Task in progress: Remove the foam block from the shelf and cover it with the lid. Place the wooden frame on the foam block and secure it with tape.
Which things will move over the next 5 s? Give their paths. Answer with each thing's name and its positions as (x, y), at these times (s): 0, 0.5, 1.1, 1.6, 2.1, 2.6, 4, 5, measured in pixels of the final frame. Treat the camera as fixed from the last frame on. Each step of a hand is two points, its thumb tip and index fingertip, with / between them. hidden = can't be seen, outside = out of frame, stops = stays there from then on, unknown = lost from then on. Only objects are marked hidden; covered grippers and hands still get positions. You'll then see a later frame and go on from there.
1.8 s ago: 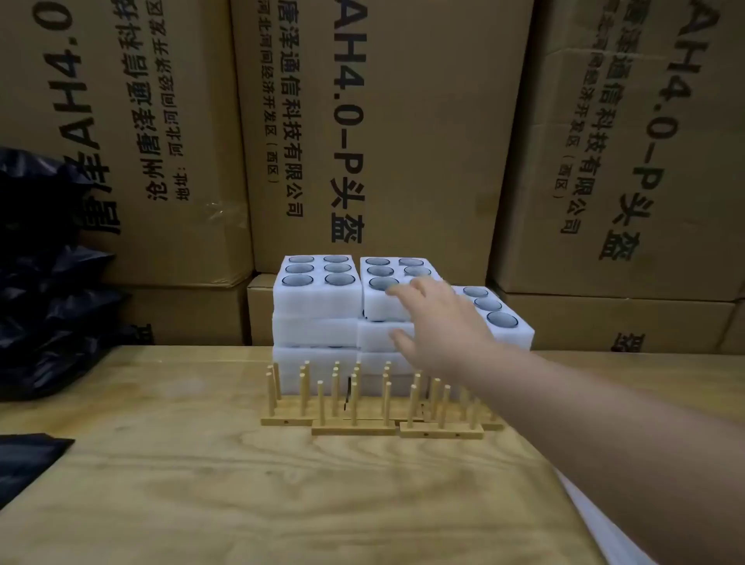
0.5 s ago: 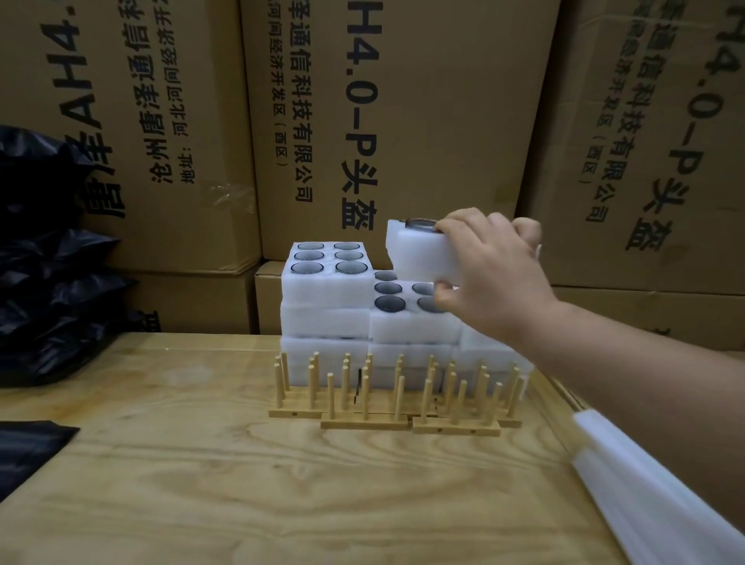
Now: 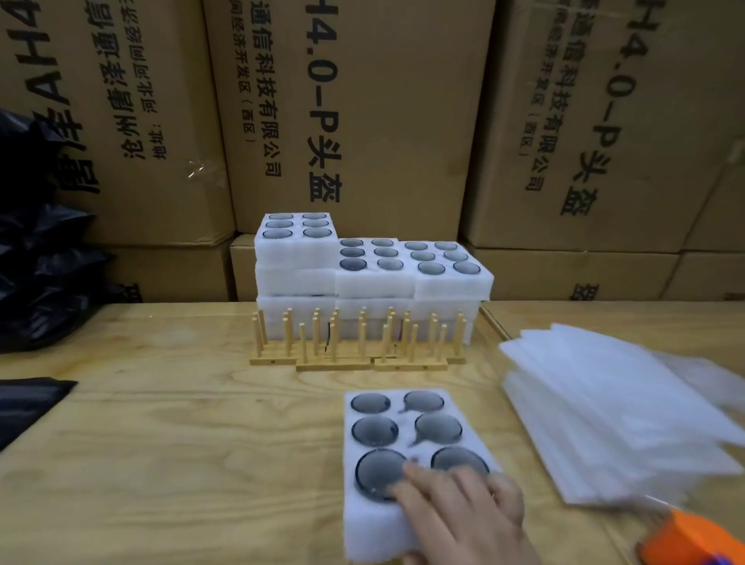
white foam block with six glass cups: hidden hidden (417, 517) (413, 530) (413, 530) (409, 559) (414, 546) (414, 546)
thin white foam lid: (634, 382) (634, 382) (634, 382) (618, 384) (610, 327) (404, 515) (410, 509) (410, 509)
wooden frame with three pegs: (411, 352) (411, 352) (411, 352) (411, 352) (411, 352) (411, 352) (408, 352) (401, 453)

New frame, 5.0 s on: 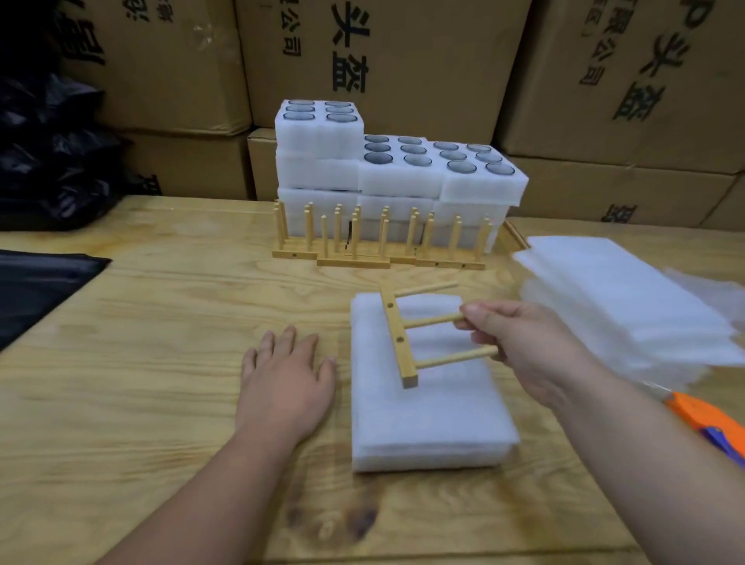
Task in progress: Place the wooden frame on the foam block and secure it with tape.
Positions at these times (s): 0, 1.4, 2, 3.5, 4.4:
wooden frame with three pegs: (419, 328) (412, 346) stops
blue and orange tape dispenser: (712, 429) outside (692, 456) (494, 277) (536, 279)
left hand: (329, 354)/(314, 330) (362, 376)/(357, 333) (365, 359)/(361, 318) (373, 241)/(370, 250) (321, 338)/(321, 339)
right hand: (465, 307)/(458, 315) (694, 422)/outside (698, 492)/outside (493, 215)/(539, 260) (496, 225)/(538, 253)

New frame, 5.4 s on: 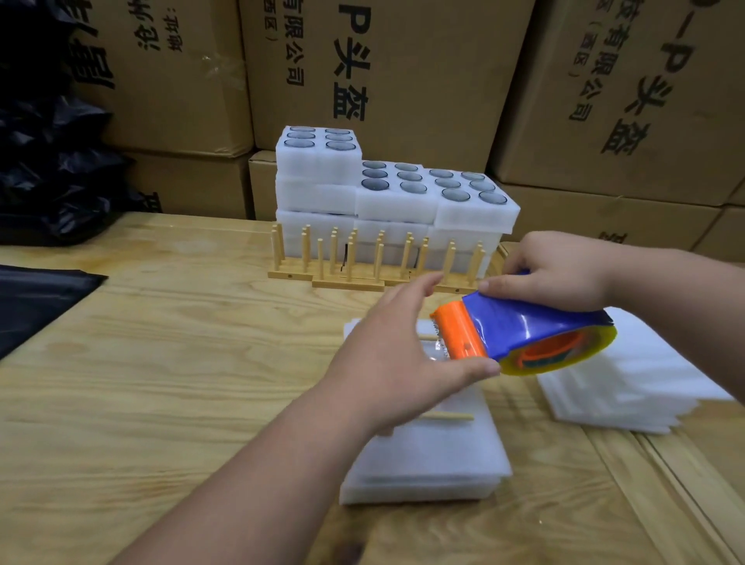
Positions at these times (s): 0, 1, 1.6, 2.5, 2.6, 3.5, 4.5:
white foam block with six glass cups: (421, 431) (421, 431) (420, 429) (421, 429) (420, 429) (387, 436) (381, 431)
thin white foam lid: (421, 408) (421, 408) (426, 403) (426, 403) (426, 402) (390, 410) (381, 405)
wooden frame with three pegs: (417, 382) (417, 380) (413, 371) (411, 374) (410, 374) hidden (368, 379)
blue and orange tape dispenser: (524, 332) (506, 337) (499, 339) (497, 364) (494, 365) (479, 372) (576, 347)
left hand: (501, 373)/(449, 268) (498, 373)/(488, 293) (411, 420)/(337, 304) (422, 437)/(359, 345) (417, 449)/(363, 344) (463, 415)/(411, 297) (457, 354)/(439, 295)
right hand: (475, 279)/(524, 303) (521, 364)/(470, 278) (540, 336)/(489, 282) (519, 389)/(514, 318) (518, 389)/(512, 320) (496, 397)/(454, 334) (583, 401)/(537, 302)

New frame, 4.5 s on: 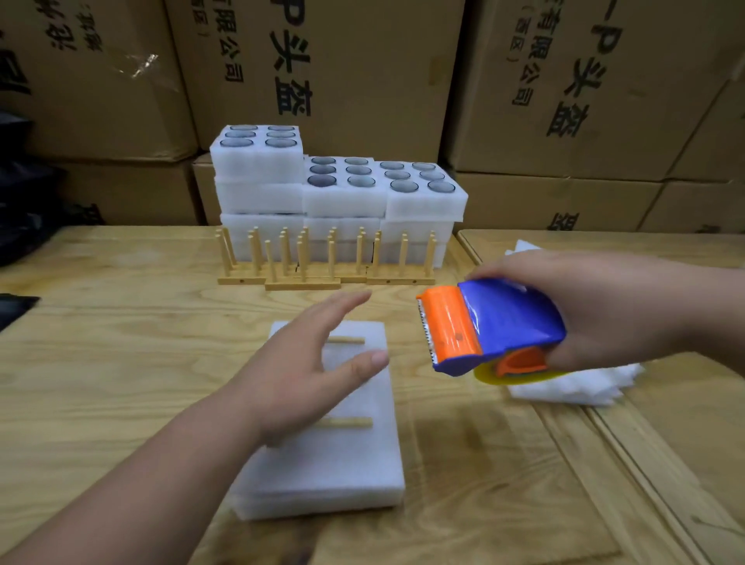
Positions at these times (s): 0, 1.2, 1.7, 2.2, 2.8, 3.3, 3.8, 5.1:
blue and orange tape dispenser: (498, 331) (442, 208) (405, 298) (397, 332) (408, 352) (408, 365) (419, 375) (518, 367)
left hand: (384, 348)/(374, 290) (351, 331)/(345, 341) (133, 318)/(122, 337) (227, 386)/(217, 404) (245, 388)/(220, 412) (282, 363)/(268, 335) (404, 410)/(354, 298) (408, 425)/(360, 321)
right hand: (506, 384)/(461, 288) (483, 263)/(427, 112) (423, 351)/(379, 245) (418, 377)/(366, 292) (428, 385)/(378, 312) (427, 398)/(378, 324) (441, 396)/(383, 322) (558, 387)/(512, 315)

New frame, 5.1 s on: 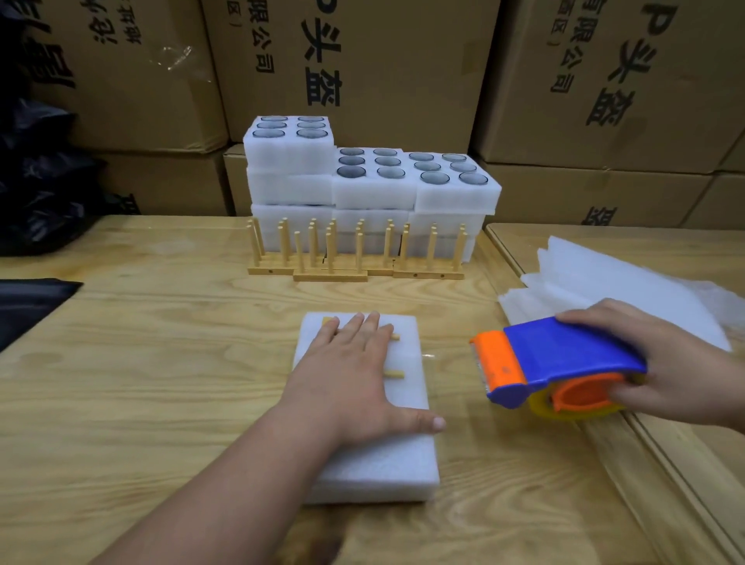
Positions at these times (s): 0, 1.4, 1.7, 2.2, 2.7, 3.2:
blue and orange tape dispenser: (556, 367) (451, 380) (451, 390) (572, 414) (633, 500) (668, 489)
left hand: (441, 421)/(390, 314) (448, 422)/(405, 321) (444, 420)/(398, 318) (434, 409)/(427, 343) (453, 422)/(417, 418) (479, 447)/(507, 414)
right hand: (598, 390)/(551, 313) (421, 349)/(388, 328) (424, 351)/(394, 328) (580, 408)/(596, 377) (643, 492)/(654, 491) (549, 462)/(548, 421)

